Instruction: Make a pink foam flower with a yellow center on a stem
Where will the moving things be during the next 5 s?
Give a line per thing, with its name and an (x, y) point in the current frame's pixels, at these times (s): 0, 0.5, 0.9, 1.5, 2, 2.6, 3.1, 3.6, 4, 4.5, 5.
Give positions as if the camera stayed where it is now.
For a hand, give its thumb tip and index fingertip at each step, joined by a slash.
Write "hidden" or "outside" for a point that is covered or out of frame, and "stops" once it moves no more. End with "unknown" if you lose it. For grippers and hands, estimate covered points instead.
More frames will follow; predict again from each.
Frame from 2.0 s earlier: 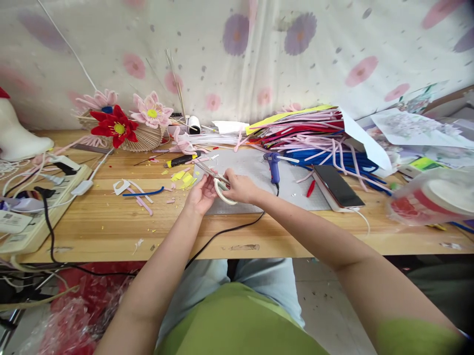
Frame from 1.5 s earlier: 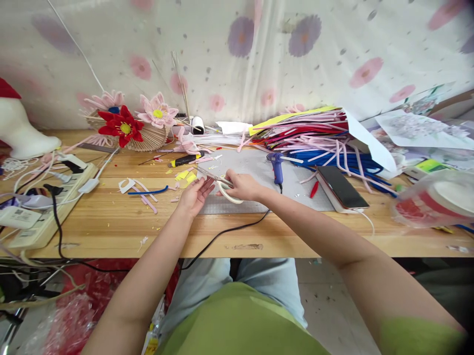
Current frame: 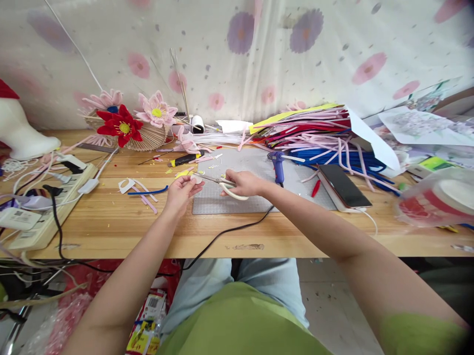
left hand: (198, 178)/(194, 179) (203, 180)/(198, 179) (204, 179)/(198, 177) (202, 178)/(197, 176) (203, 180)/(193, 162) (201, 180)/(191, 160) (201, 180)/(189, 161) (206, 183)/(196, 164) (206, 183)/(197, 164) (205, 182)/(196, 166) (203, 179)/(197, 177)

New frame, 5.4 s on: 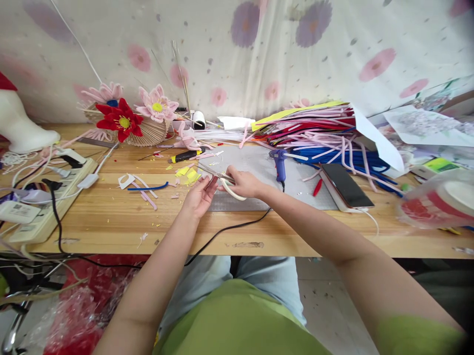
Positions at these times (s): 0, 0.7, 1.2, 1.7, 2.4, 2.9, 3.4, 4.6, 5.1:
white-handled scissors: (221, 177) (225, 178) (228, 177) (241, 162) (229, 178) (229, 178) (231, 179) (235, 174) (235, 173)
right hand: (219, 188)/(226, 179) (223, 186)/(231, 177) (227, 187)/(234, 178) (236, 170)/(246, 166) (228, 188)/(235, 180) (228, 188)/(235, 180) (230, 188)/(237, 180) (233, 184)/(241, 176) (233, 183)/(240, 175)

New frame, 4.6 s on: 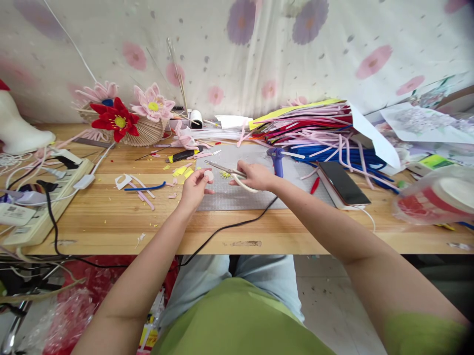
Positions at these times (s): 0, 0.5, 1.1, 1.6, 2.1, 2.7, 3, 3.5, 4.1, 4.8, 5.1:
white-handled scissors: (233, 174) (233, 172) (231, 177) (232, 176) (237, 167) (247, 160) (245, 159) (235, 167) (220, 173) stops
small white foam disc: (208, 176) (210, 177) (212, 178) (212, 178) (211, 174) (227, 169) (226, 169) (215, 164) (214, 174) hidden hidden
left hand: (212, 175)/(211, 171) (214, 176)/(212, 174) (214, 177)/(214, 178) (214, 177)/(210, 176) (213, 176)/(209, 175) (226, 172)/(223, 168) (225, 171)/(220, 164) (217, 168)/(213, 166) (211, 173)/(209, 170) (208, 174)/(205, 171) (206, 173)/(203, 170)
right hand: (230, 183)/(238, 175) (231, 182)/(237, 174) (232, 188)/(237, 177) (232, 184)/(239, 177) (233, 175)/(242, 171) (246, 167)/(252, 165) (244, 167)/(250, 165) (234, 174)/(239, 170) (220, 182)/(227, 176) stops

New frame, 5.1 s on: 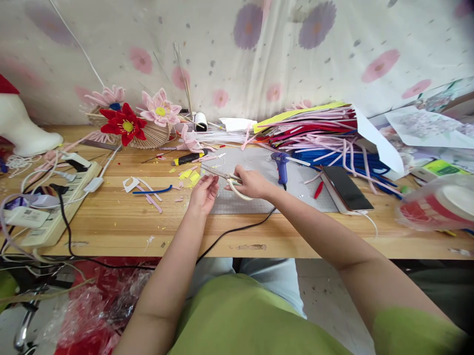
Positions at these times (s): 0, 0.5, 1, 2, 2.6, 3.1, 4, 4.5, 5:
left hand: (212, 178)/(210, 175) (211, 177)/(207, 175) (212, 178)/(208, 176) (210, 176)/(203, 174) (211, 176)/(204, 173) (211, 175)/(202, 171) stops

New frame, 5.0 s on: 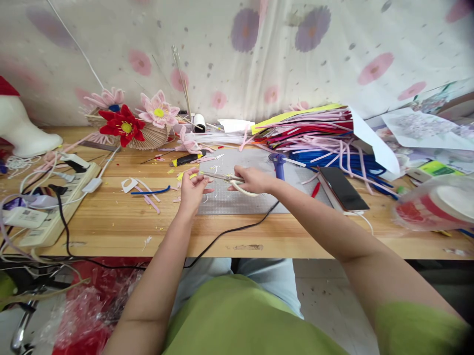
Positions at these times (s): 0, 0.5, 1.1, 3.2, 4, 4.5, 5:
white-handled scissors: (230, 179) (227, 180) (225, 180) (245, 161) (250, 159) stops
small white foam disc: (206, 178) (203, 178) (201, 178) (164, 183) (208, 169) (210, 172) (216, 173)
blue hot glue gun: (278, 163) (278, 163) (278, 163) (278, 163) (278, 163) (278, 160) (261, 157)
left hand: (210, 177)/(198, 171) (207, 178)/(195, 172) (207, 179)/(194, 170) (161, 183)/(151, 182) (209, 169)/(203, 171) (211, 171)/(205, 174) (218, 175)/(217, 169)
right hand: (228, 189)/(235, 180) (226, 189)/(233, 180) (225, 189)/(231, 180) (243, 165)/(252, 163) (260, 181)/(263, 185) (269, 162)/(272, 164) (259, 158)/(254, 169)

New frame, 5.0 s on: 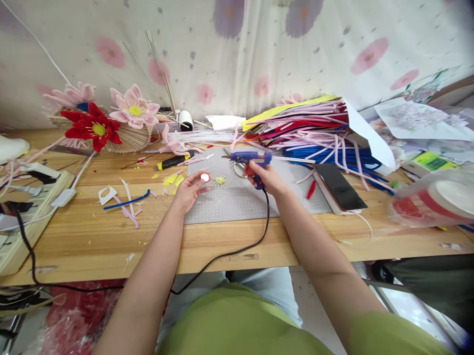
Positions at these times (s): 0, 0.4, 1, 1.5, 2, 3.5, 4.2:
blue hot glue gun: (253, 159) (237, 172) stops
right hand: (250, 160)/(245, 171) (230, 178)/(237, 187) (229, 180)/(236, 187) stops

